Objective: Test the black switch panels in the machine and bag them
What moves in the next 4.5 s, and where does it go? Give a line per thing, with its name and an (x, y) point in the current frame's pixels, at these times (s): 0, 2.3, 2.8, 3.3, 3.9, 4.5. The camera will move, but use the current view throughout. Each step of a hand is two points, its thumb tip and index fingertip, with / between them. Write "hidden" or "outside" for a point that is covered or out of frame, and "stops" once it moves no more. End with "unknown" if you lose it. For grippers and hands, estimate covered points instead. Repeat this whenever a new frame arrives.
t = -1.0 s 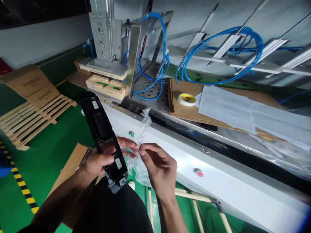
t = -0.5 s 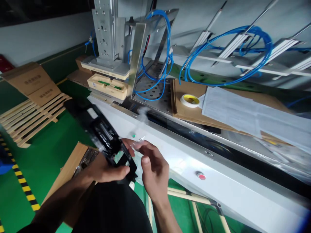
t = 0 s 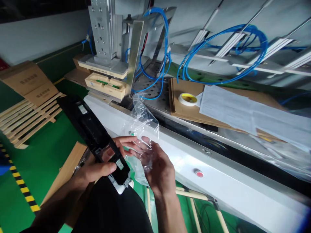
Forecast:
black switch panel: (95, 140) (86, 149) (92, 154) (98, 151) (100, 153) (105, 158)
clear plastic bag: (141, 139) (101, 170) (111, 173) (119, 174) (124, 175) (131, 173)
left hand: (113, 164)/(123, 157) (96, 167)/(94, 164) (104, 171)/(102, 167) (112, 174)/(111, 169) (116, 175)/(114, 166) (122, 174)/(120, 167)

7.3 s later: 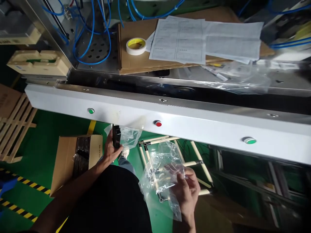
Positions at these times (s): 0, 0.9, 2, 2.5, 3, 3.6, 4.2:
black switch panel: (116, 137) (113, 95) (108, 91) stops
clear plastic bag: (162, 176) (137, 147) (114, 112) (99, 127) (96, 140) (82, 142) (59, 166)
left hand: (121, 144)/(122, 141) (106, 99)/(105, 89) (82, 93)/(92, 86) (63, 126)/(74, 127) (55, 146)/(66, 146) (58, 144)/(64, 143) (42, 153)/(80, 148)
right hand: (177, 171)/(178, 175) (155, 140)/(157, 147) (123, 115)/(129, 119) (122, 118)/(124, 122) (130, 119)/(130, 127) (89, 135)/(96, 134) unknown

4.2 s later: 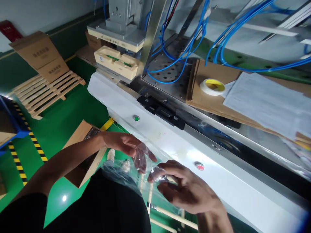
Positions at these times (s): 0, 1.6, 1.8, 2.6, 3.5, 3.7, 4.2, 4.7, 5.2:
clear plastic bag: (134, 172) (151, 171) (150, 171) (168, 150) (161, 140) (155, 158) (178, 150) (190, 146) (182, 141)
left hand: (134, 155)/(146, 162) (140, 163)/(140, 160) (141, 163)/(138, 161) (139, 137)/(142, 153) (140, 152)/(137, 149) (144, 165)/(140, 155) (134, 157)/(138, 158) (122, 136)/(124, 139) (141, 142)/(138, 149)

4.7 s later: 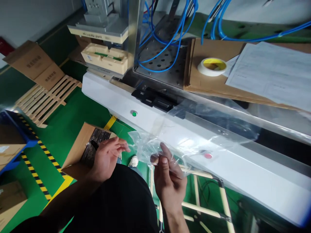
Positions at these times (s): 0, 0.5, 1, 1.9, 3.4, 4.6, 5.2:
black switch panel: (158, 101) (158, 101) (158, 101) (158, 101) (158, 101) (181, 105) (186, 144)
clear plastic bag: (190, 136) (180, 132) (153, 152) (145, 150) (136, 132) (125, 109) (177, 118)
left hand: (116, 135)/(119, 138) (138, 138)/(136, 146) (123, 127)/(121, 134) (112, 127)/(109, 135) (121, 101)/(120, 108) (151, 91)/(142, 98) (199, 110)/(189, 109)
right hand: (160, 156)/(157, 143) (151, 156)/(147, 144) unknown

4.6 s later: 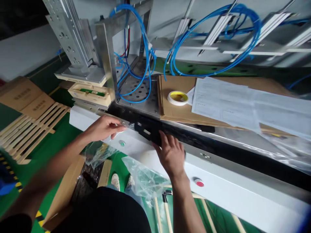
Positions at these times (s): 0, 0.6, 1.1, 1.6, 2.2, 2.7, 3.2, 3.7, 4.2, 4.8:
black switch panel: (156, 135) (162, 179) (147, 159) (158, 149) (155, 137) (148, 143) (144, 140) (145, 142) stops
clear plastic bag: (104, 148) (163, 148) (163, 134) (160, 126) stops
left hand: (126, 128)/(120, 134) (172, 137)/(164, 137) (155, 133)/(155, 127) (130, 131)/(131, 128) (123, 135)/(124, 133) (120, 134)/(123, 128) (127, 144)/(128, 125) (129, 138)/(134, 135) (129, 138)/(136, 134) (128, 138)/(135, 138)
right hand: (155, 142)/(159, 132) (170, 189)/(171, 168) (151, 165)/(151, 153) (159, 156)/(163, 144) (157, 142)/(160, 132) (149, 148)/(151, 136) (145, 146)/(149, 135) (143, 153)/(148, 139) (155, 151)/(151, 145) (156, 154)/(156, 147)

